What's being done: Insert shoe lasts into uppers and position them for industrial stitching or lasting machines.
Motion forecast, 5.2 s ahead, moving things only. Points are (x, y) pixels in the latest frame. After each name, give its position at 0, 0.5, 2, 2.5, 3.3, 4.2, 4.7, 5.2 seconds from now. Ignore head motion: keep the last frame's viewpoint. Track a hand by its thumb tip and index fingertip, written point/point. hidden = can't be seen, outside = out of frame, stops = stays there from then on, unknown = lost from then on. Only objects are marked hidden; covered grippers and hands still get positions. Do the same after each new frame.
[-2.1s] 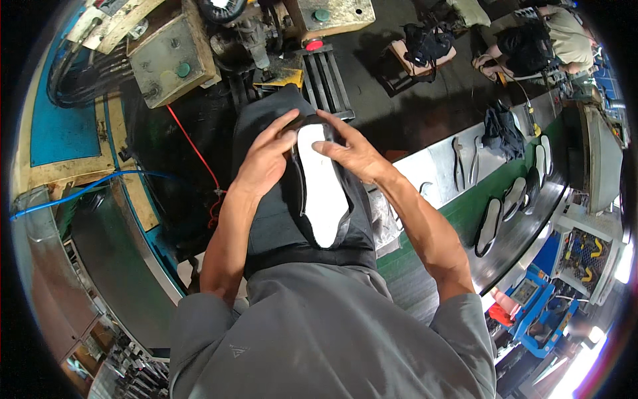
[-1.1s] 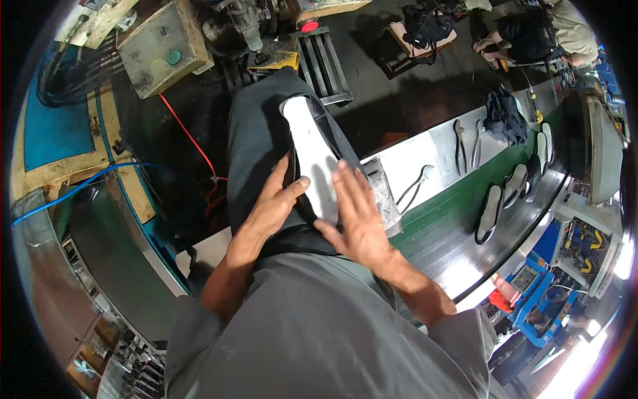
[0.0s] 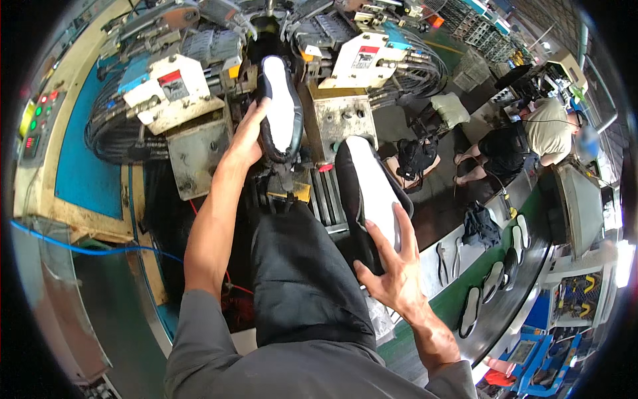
black shoe on last with white insole: (372, 199) (297, 92) hidden hidden hidden hidden hidden hidden
black shoe on last with white insole: (279, 105) (225, 187) (267, 215) (280, 231) (308, 271) (288, 291) (310, 299) (323, 292)
left hand: (264, 103)/(268, 101) (210, 227)/(215, 191) (259, 245)/(255, 221) (282, 263)/(257, 227) (303, 303)/(272, 255) (303, 317)/(271, 268) (291, 263)/(299, 254) (313, 276)/(297, 243)
right hand: (362, 266)/(368, 225) (289, 147)/(289, 107) (246, 101)/(255, 67) (262, 198)/(284, 165) (311, 297)/(308, 266) (288, 306)/(296, 243) (298, 302)/(308, 255) (322, 258)/(315, 238)

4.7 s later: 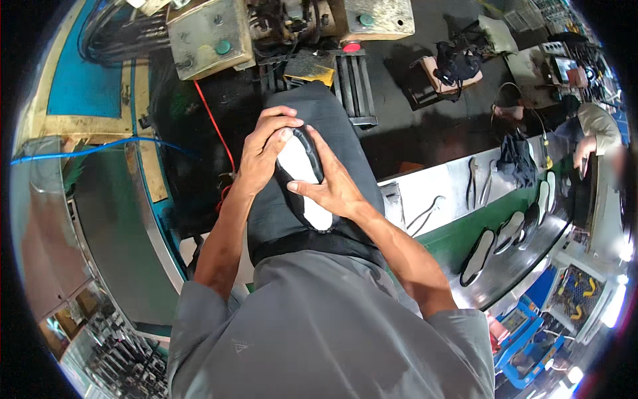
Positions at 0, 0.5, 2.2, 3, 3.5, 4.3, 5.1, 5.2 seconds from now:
black shoe on last with white insole: (304, 178) (322, 171) hidden hidden hidden hidden hidden hidden
black shoe on last with white insole: (477, 257) (477, 257) (472, 260) (448, 189) (326, 156) (330, 180) (333, 176) (339, 176)
left hand: (288, 133)/(300, 123) (314, 151)/(301, 113) (205, 157)/(206, 147) (422, 181)/(421, 151) (304, 171)/(305, 131) (313, 143)/(319, 111) (311, 154)/(320, 121) (315, 159)/(326, 124)
right hand: (293, 188)/(314, 128) (330, 130)/(324, 108) (460, 276)/(474, 278) (424, 201)/(426, 191) (332, 181)/(346, 153) (326, 174)/(346, 131) (352, 161)/(348, 117) (340, 167)/(336, 115)

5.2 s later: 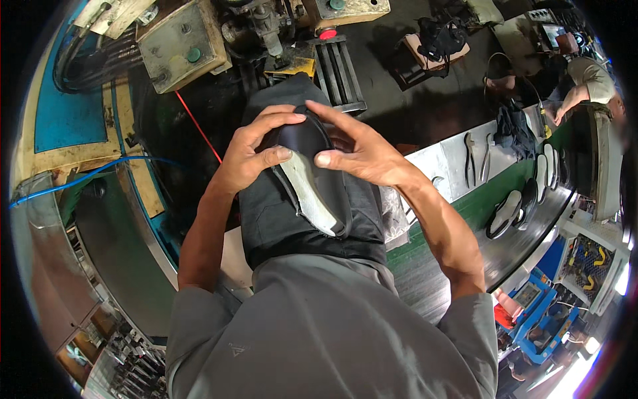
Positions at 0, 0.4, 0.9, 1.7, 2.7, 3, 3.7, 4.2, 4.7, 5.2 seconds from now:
black shoe on last with white insole: outside outside outside outside outside outside (165, 67) (191, 153) (209, 143) (222, 153)
black shoe on last with white insole: (311, 175) (320, 178) (336, 177) (336, 163) (334, 146) (366, 110) outside outside outside outside
left hand: (292, 156)/(300, 118) (306, 144)/(315, 113) (311, 138)/(314, 117) (326, 183)/(314, 153) (303, 99)/(301, 102) outside (133, 113)/(167, 78) (174, 183)/(194, 154) (189, 172)/(209, 142) (206, 173)/(218, 150)
right hand: (316, 163)/(309, 106) (308, 161)/(313, 107) (329, 140)/(328, 108) (330, 235)/(336, 186) (338, 214)/(328, 177) (358, 183)/(363, 133) outside (241, 5)/outside (242, 0)/outside (221, 7)/outside

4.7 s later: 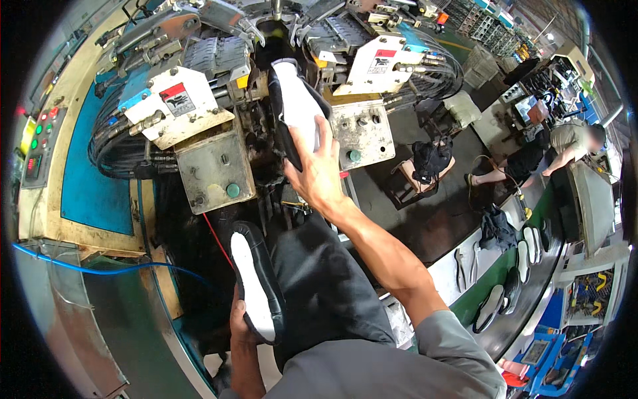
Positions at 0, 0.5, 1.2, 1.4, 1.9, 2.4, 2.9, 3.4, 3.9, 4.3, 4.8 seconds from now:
black shoe on last with white insole: (256, 282) (265, 290) (267, 270) (264, 264) (292, 261) (321, 290) (314, 294) (301, 290) (194, 318) hidden hidden
black shoe on last with white insole: (298, 112) (296, 116) (273, 58) hidden hidden hidden hidden hidden hidden hidden hidden
left hand: (240, 304)/(249, 277) (253, 305)/(255, 283) (255, 277)/(257, 265) (254, 272)/(255, 257) (289, 285)/(266, 251) (323, 315)/(299, 278) (323, 319)/(293, 280) (320, 319)/(279, 280) (202, 317)/(178, 312) (168, 279)/(159, 265) (306, 259)/(310, 250)
right hand: (290, 164)/(293, 126) (273, 169)/(277, 125) (257, 99)/(266, 68) (252, 99)/(265, 66) (273, 243)/(295, 198) (324, 275)/(328, 248) (334, 304)/(324, 285) (323, 305)/(314, 286) (369, 291)/(360, 286) (384, 294)/(377, 287) (461, 344)/(466, 346)

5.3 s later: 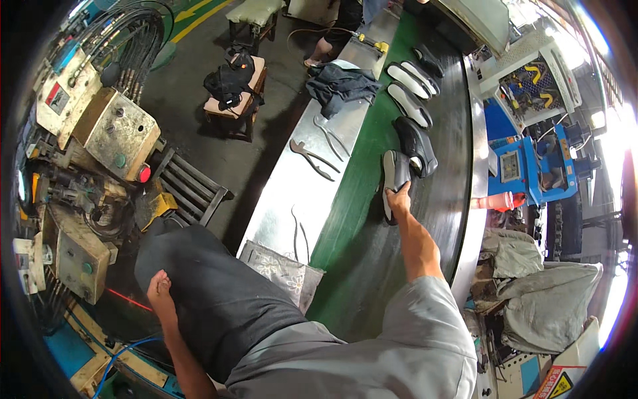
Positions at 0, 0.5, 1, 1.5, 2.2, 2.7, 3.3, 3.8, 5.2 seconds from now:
black shoe on last with white insole: (396, 185) (326, 219) (157, 302) (149, 338) (149, 333) (154, 327) (144, 326) (169, 306) (177, 299)
left hand: (162, 275)/(163, 268) (231, 247)/(223, 221) (161, 301)/(144, 268) (142, 312)/(130, 282) (148, 305)/(135, 284) (148, 297)/(139, 276) (153, 305)/(143, 282) (158, 268)/(152, 250) (181, 278)/(169, 264)
right hand: (388, 191)/(412, 183) (335, 221)/(337, 213) (199, 302)/(198, 262) (157, 321)/(140, 275) (163, 314)/(138, 279) (163, 309)/(148, 265) (156, 305)/(142, 256) (163, 283)/(153, 241) (178, 269)/(173, 243)

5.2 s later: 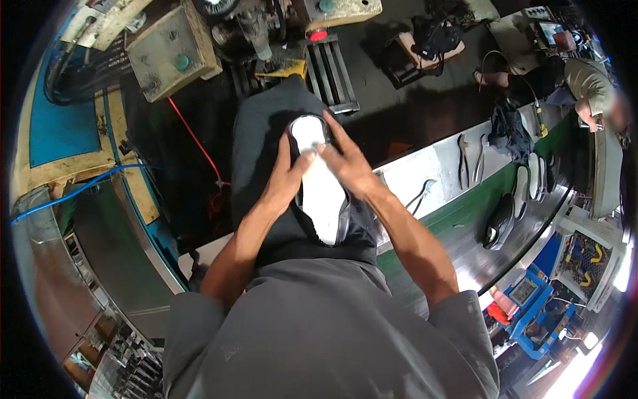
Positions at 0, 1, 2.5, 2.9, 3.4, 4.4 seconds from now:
black shoe on last with white insole: (215, 5) (215, 5) (204, 138) (238, 112) (244, 96) (287, 144)
black shoe on last with white insole: (320, 180) (359, 120) outside outside hidden hidden
left hand: (311, 154)/(296, 129) (175, 5)/outside (186, 166)/(211, 135) (216, 128)/(233, 107) (222, 112)/(237, 91) (280, 172)/(262, 124)
right hand: (320, 146)/(327, 117) (348, 193)/(354, 146) outside outside outside (323, 165)/(315, 143)

